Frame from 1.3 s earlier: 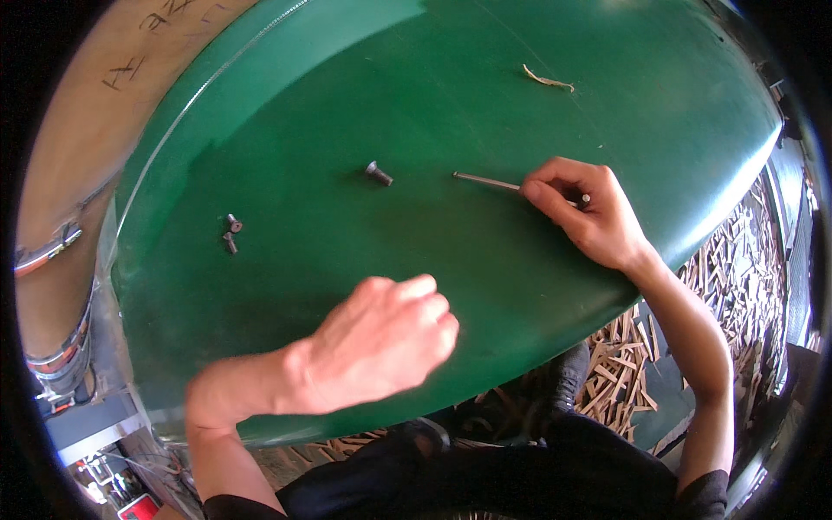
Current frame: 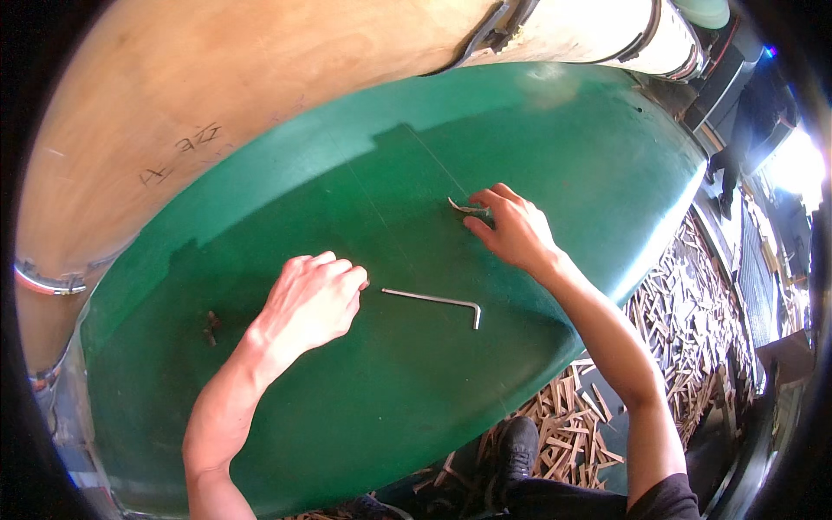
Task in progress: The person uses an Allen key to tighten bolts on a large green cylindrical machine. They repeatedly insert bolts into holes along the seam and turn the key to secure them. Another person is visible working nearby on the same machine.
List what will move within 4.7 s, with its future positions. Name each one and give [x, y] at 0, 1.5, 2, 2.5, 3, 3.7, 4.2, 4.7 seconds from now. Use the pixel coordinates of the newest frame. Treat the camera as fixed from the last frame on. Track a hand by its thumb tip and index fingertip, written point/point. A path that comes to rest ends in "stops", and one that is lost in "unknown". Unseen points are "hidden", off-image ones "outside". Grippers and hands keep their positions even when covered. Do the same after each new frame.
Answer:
thin tan scrap strip: [468, 209] [419, 284] [420, 278] [429, 277] [438, 278] [435, 295] stops
left hand: [354, 292]/[353, 287] [385, 271]/[370, 285] [399, 266]/[375, 300] [407, 278]/[404, 264] [413, 292]/[418, 278] [427, 298]/[405, 295] [421, 315]/[414, 309] [433, 324]/[419, 297]
right hand: [474, 221]/[479, 211] [454, 294]/[455, 283] [452, 287]/[454, 278] [457, 285]/[452, 290] [430, 295]/[424, 297] [432, 293]/[423, 321] [428, 310]/[420, 329] [428, 303]/[418, 313]

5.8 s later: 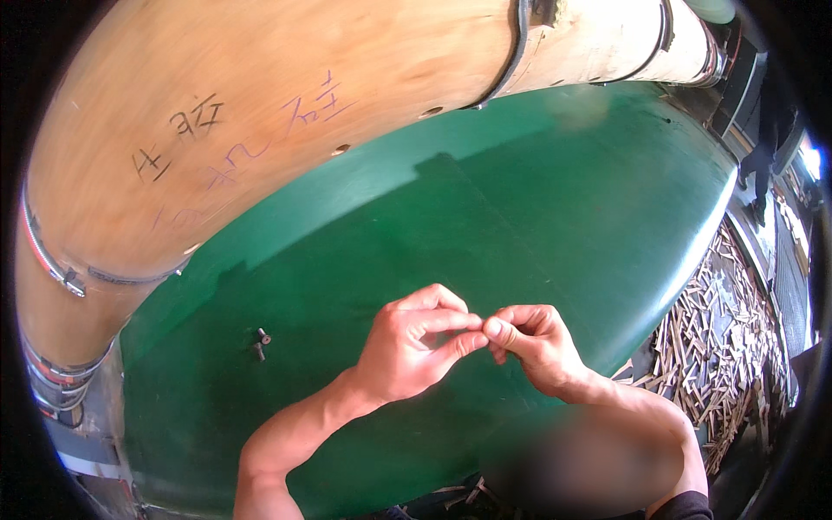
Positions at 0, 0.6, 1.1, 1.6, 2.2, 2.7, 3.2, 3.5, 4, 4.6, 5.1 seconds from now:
silver L-shaped Allen key: [477, 324] [477, 324] [477, 324] [477, 324] [477, 324] [478, 325] [480, 303] [488, 304] [517, 237] [490, 141] [503, 141]
dark countersunk hex bolt: hidden hidden hidden [407, 312] [407, 312] [407, 312] [420, 273] [436, 273] [469, 167] [447, 55] [448, 49]
left hand: [482, 339]/[481, 322] [467, 318]/[468, 305] [468, 316]/[469, 308] [389, 294]/[395, 289] [391, 276]/[389, 273] [393, 307]/[390, 282] [402, 260]/[420, 267] [420, 258]/[437, 265] [461, 161]/[471, 149] [431, 66]/[466, 67] [450, 80]/[491, 83]
right hand: [489, 323]/[480, 341] [492, 301]/[498, 313] [500, 306]/[483, 294] [695, 415]/[693, 405] [685, 465]/[686, 460] [506, 335]/[516, 321] [501, 321]/[510, 316] [508, 319]/[517, 314] [526, 261]/[522, 252] [509, 157]/[486, 160] [525, 118]/[478, 129]

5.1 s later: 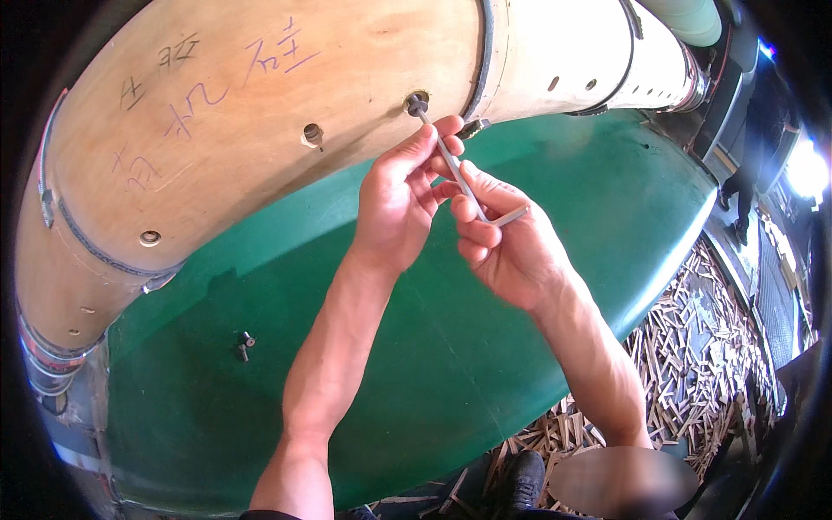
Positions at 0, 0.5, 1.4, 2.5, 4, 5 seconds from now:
silver L-shaped Allen key: [459, 178] [461, 160] [447, 175] [448, 163] [470, 140] [481, 93]
dark countersunk hex bolt: [416, 104] [412, 106] [409, 104] [412, 96] [419, 78] [431, 59]
left hand: [418, 128]/[453, 128] [435, 109]/[449, 132] [418, 127]/[436, 142] [417, 116]/[433, 126] [429, 98]/[455, 111] [468, 68]/[490, 90]
right hand: [476, 160]/[438, 169] [481, 194]/[481, 195] [473, 207]/[471, 195] [500, 171]/[478, 163] [506, 167]/[473, 137] [575, 157]/[550, 103]

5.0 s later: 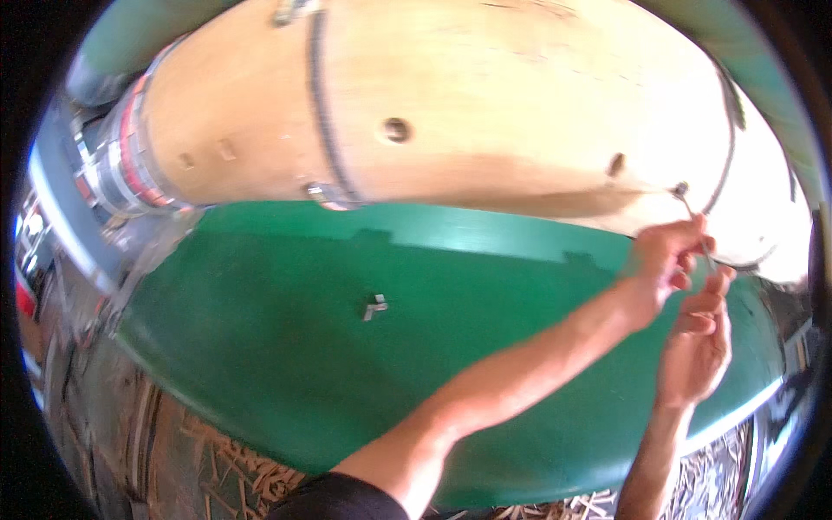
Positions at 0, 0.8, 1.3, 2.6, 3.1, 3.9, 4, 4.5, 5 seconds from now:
silver L-shaped Allen key: [703, 242] [710, 245] [710, 239] [697, 199] [700, 195] [701, 227] [658, 232] [652, 240] [702, 188]
dark countersunk hex bolt: [680, 191] [680, 183] [676, 179] [679, 177] [685, 178] [694, 182] [674, 175] [678, 170] [687, 175]
left hand: [699, 215]/[702, 237] [695, 205]/[701, 219] [701, 213]/[709, 226] [649, 316]/[664, 313] [647, 326]/[658, 321] [631, 410]/[645, 408] [598, 462]/[616, 460] [586, 475]/[607, 476] [588, 469]/[604, 470]
right hand: [725, 312]/[729, 268] [730, 295]/[726, 257] [724, 283]/[704, 296] [709, 216]/[707, 203] [718, 204]/[712, 194] [663, 278]/[693, 246] [613, 270]/[648, 234] [676, 207]/[661, 205] [724, 203]/[710, 186]

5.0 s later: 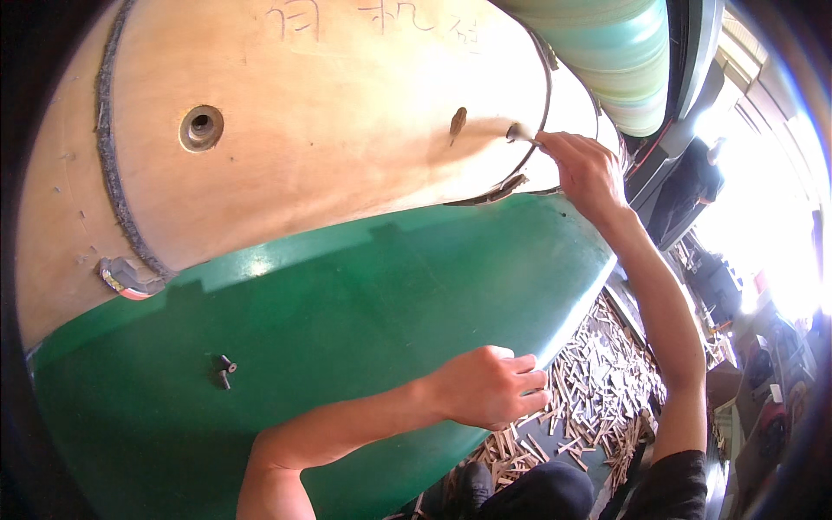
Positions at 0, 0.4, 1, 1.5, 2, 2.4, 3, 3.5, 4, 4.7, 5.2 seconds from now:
silver L-shaped Allen key: [532, 140] [531, 141] [537, 148] [510, 144] [528, 153] [526, 155] [528, 144] [526, 133] [536, 144] [555, 207] [563, 246]
dark countersunk hex bolt: [515, 131] [515, 130] [515, 138] [492, 132] [511, 136] [518, 130] [516, 129] [518, 129] [519, 133] hidden hidden
left hand: [524, 403]/[538, 396] [520, 404]/[537, 396] [513, 401]/[530, 393] [501, 412]/[514, 410] [535, 439]/[551, 431] [516, 464]/[526, 452] [496, 431]/[497, 425] [495, 430]/[493, 425] [478, 430]/[474, 426] [467, 430]/[465, 427] [411, 425]/[404, 419]
right hand: [556, 150]/[541, 139] [551, 147]/[538, 136] [541, 161]/[535, 155] [518, 157]/[518, 148] [530, 166]/[507, 201] [526, 160]/[500, 183] [530, 152]/[533, 158] [528, 138]/[538, 141] [536, 144]/[539, 154] [641, 127]/[625, 124] [551, 245]/[548, 240]

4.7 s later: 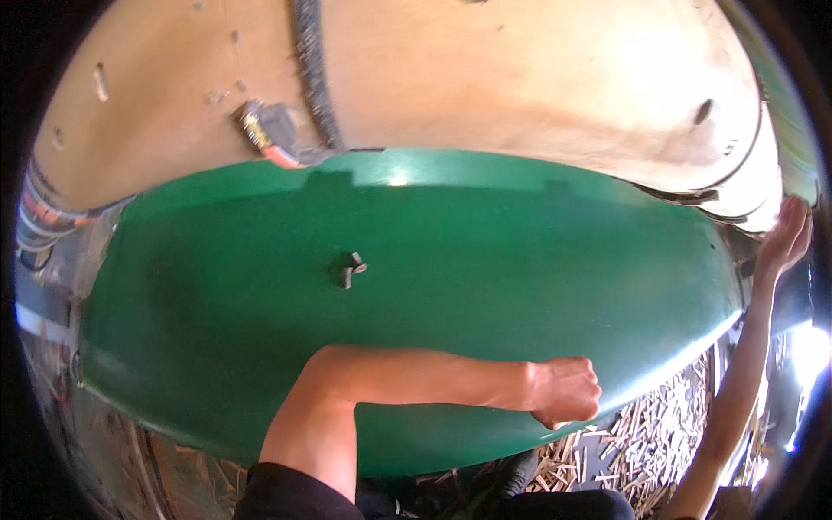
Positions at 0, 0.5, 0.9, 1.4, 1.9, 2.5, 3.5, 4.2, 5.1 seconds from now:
silver L-shaped Allen key: [709, 245] [702, 284] [589, 335] [568, 341] [555, 348] [552, 351] [550, 349] stops
dark countersunk hex bolt: [359, 264] [359, 264] hidden hidden hidden [505, 335] stops
dark countersunk hex bolt: [347, 277] [347, 277] [347, 277] [347, 277] [347, 277] [347, 277] [347, 277] [392, 265] [497, 347]
left hand: [557, 410]/[557, 406] [516, 385]/[514, 377] [394, 261]/[385, 256] [337, 273]/[342, 269] [375, 264]/[377, 254] [506, 342]/[505, 329] [490, 343]/[501, 319] [383, 272]/[381, 261] [474, 346]/[472, 339]
right hand: [794, 206]/[783, 194] [693, 277]/[692, 272] [596, 324]/[585, 338] [569, 329]/[566, 337] [555, 336]/[556, 342] [549, 341]/[552, 341] stops

